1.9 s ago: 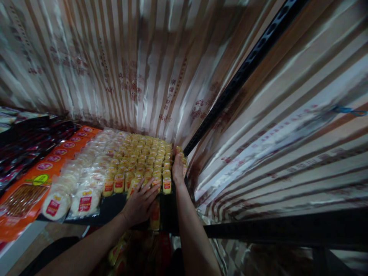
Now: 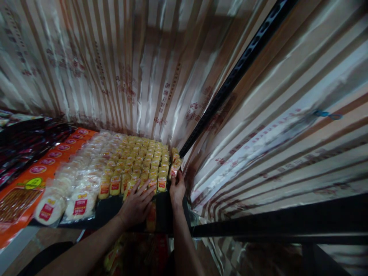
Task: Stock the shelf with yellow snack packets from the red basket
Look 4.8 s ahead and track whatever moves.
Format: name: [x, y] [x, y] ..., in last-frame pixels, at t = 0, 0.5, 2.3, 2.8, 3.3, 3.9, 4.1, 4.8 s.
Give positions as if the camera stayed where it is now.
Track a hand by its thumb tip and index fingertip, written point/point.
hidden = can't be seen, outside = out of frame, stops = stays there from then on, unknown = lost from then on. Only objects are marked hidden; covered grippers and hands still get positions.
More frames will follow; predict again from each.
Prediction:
right hand: [175, 175]/[179, 171] [176, 166]/[179, 162] unknown

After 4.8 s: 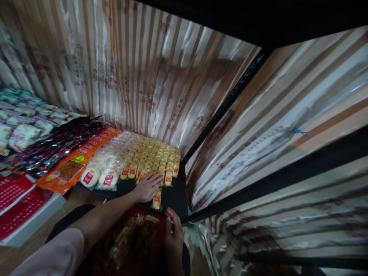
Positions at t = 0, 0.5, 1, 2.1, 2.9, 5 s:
yellow snack packet with red label: [157, 199] [157, 199] [155, 199] [178, 184] [176, 177] [175, 175]
left hand: [158, 190]/[163, 185] [129, 202]/[138, 196] [132, 230]/[142, 227] [170, 192]/[173, 183] [173, 188]/[176, 184] unknown
right hand: [169, 218]/[167, 211] [160, 215]/[160, 207] [155, 205]/[158, 199] [178, 189]/[178, 185] [177, 176]/[176, 174] unknown

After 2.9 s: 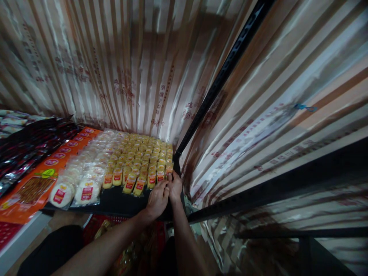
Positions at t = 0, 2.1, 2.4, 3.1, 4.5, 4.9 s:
yellow snack packet with red label: hidden hidden hidden [128, 240] [151, 237] [159, 229]

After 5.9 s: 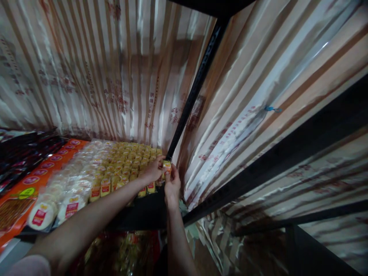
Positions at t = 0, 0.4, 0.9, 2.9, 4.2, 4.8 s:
yellow snack packet with red label: [167, 167] [168, 156] [168, 155] [164, 158] stops
left hand: [165, 169]/[166, 158] [167, 156]/[170, 151] [167, 156]/[169, 152] [141, 227]/[150, 223] [95, 270]/[98, 260] outside/[108, 275]
right hand: [167, 171]/[171, 164] [171, 163]/[173, 157] [167, 162]/[168, 157] [140, 231]/[140, 218] [108, 272]/outside outside

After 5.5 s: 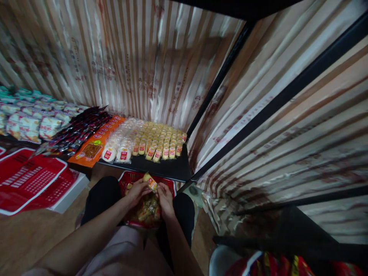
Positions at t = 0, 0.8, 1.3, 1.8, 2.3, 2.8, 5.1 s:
yellow snack packet with red label: [151, 182] [167, 175] [178, 149] [188, 134] [187, 140] stops
left hand: [150, 183]/[149, 181] [169, 176]/[169, 173] [182, 146]/[180, 146] [188, 132]/[190, 128] [188, 138]/[188, 137] [187, 136]/[187, 135] unknown
right hand: [159, 186]/[159, 183] [174, 167]/[172, 166] [183, 153]/[185, 147] [189, 141]/[190, 138] [189, 142]/[188, 141] [189, 142]/[185, 141] [163, 187]/[161, 186]

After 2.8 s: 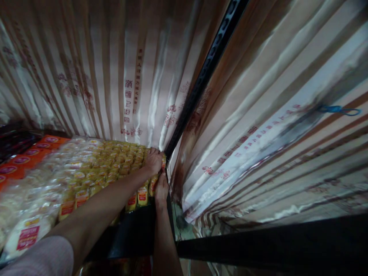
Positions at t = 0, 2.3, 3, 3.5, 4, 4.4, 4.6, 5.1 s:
yellow snack packet with red label: hidden hidden hidden outside [120, 253] [155, 194] [165, 177] [164, 168]
right hand: [165, 173]/[161, 168] [128, 258]/[126, 253] [129, 255]/[123, 258] outside [129, 260]/[132, 247] [157, 207]/[167, 194] [161, 196]/[171, 184] [161, 186]/[166, 172]

